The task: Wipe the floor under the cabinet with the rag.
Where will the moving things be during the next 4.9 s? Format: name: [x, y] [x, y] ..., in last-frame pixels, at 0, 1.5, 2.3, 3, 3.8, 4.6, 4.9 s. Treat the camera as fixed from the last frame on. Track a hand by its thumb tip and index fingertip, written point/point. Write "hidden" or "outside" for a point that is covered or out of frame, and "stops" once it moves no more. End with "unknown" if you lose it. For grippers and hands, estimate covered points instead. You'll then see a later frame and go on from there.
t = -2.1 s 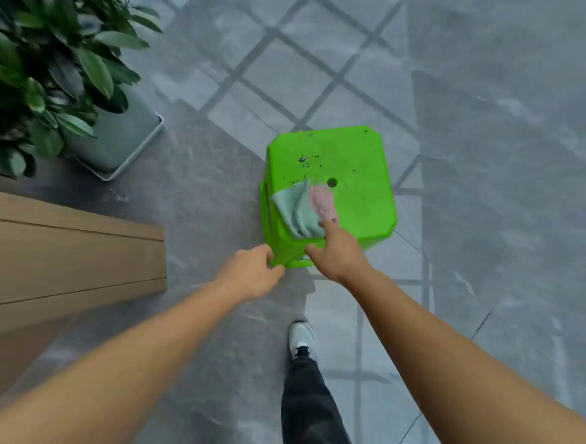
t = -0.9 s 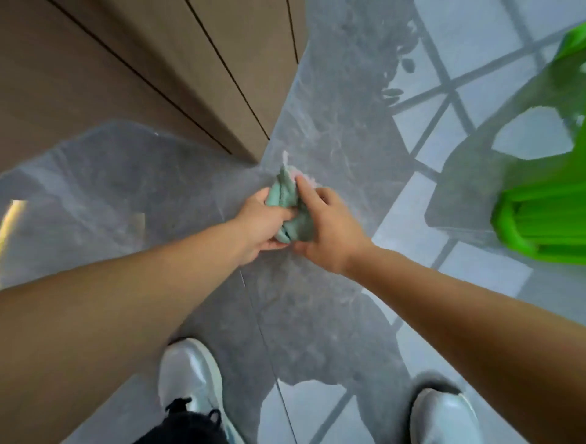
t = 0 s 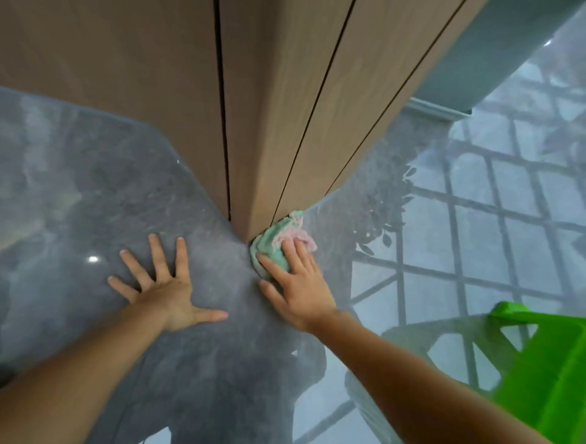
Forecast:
green and pink rag: [281, 241] [310, 219] [281, 228] [288, 231] [249, 249] [221, 273] [176, 227]
left hand: [235, 312]/[174, 237] [235, 315]/[179, 241] [235, 316]/[177, 240] [232, 314]/[178, 239] [234, 315]/[178, 241] [220, 329]/[175, 236] [166, 314]/[104, 239]
right hand: [261, 282]/[260, 254] [304, 259]/[297, 232] [235, 254]/[304, 214] [255, 238]/[324, 195] [218, 278]/[292, 218] [202, 341]/[207, 265] [152, 266]/[178, 205]

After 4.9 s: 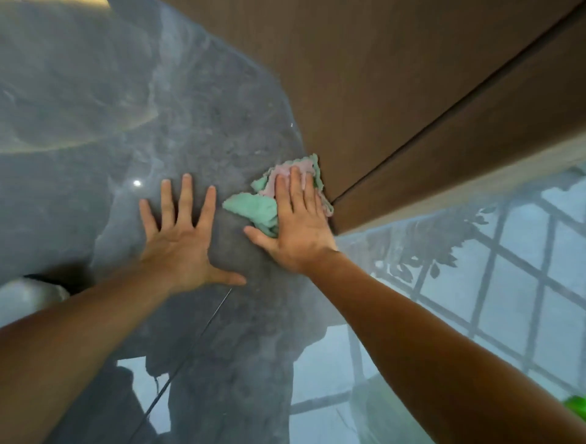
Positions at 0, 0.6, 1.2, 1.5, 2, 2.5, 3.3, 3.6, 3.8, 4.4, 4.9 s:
green and pink rag: [278, 195] [243, 91] [254, 128] [284, 234] [476, 245] [402, 250] [311, 263] [318, 266] [277, 197] [294, 235] [254, 102]
left hand: [251, 282]/[209, 183] [250, 279]/[209, 184] [253, 284]/[213, 181] [254, 284]/[216, 184] [262, 287]/[220, 187] [276, 300]/[226, 205] [276, 300]/[225, 207] [278, 297]/[224, 205] [275, 293]/[220, 210] [272, 297]/[218, 205] [273, 298]/[222, 206]
right hand: [246, 227]/[285, 173] [215, 104]/[237, 72] [232, 146]/[247, 114] [269, 262]/[276, 221] [448, 239]/[479, 236] [409, 261]/[407, 230] [332, 287]/[321, 252] [296, 303]/[313, 261] [267, 219]/[282, 183] [280, 269]/[293, 228] [241, 122]/[256, 88]

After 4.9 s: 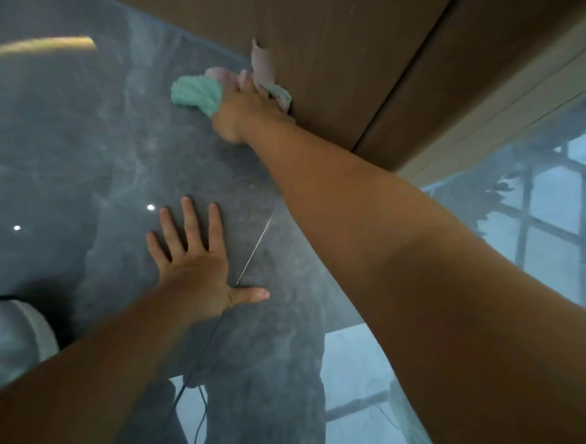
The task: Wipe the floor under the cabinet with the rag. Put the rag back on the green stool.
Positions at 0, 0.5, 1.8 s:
green and pink rag: [231, 88] [335, 318] hidden
left hand: [276, 291]/[210, 200] [286, 310]/[236, 220] unknown
right hand: [220, 110]/[231, 73] [367, 373]/[351, 302] unknown

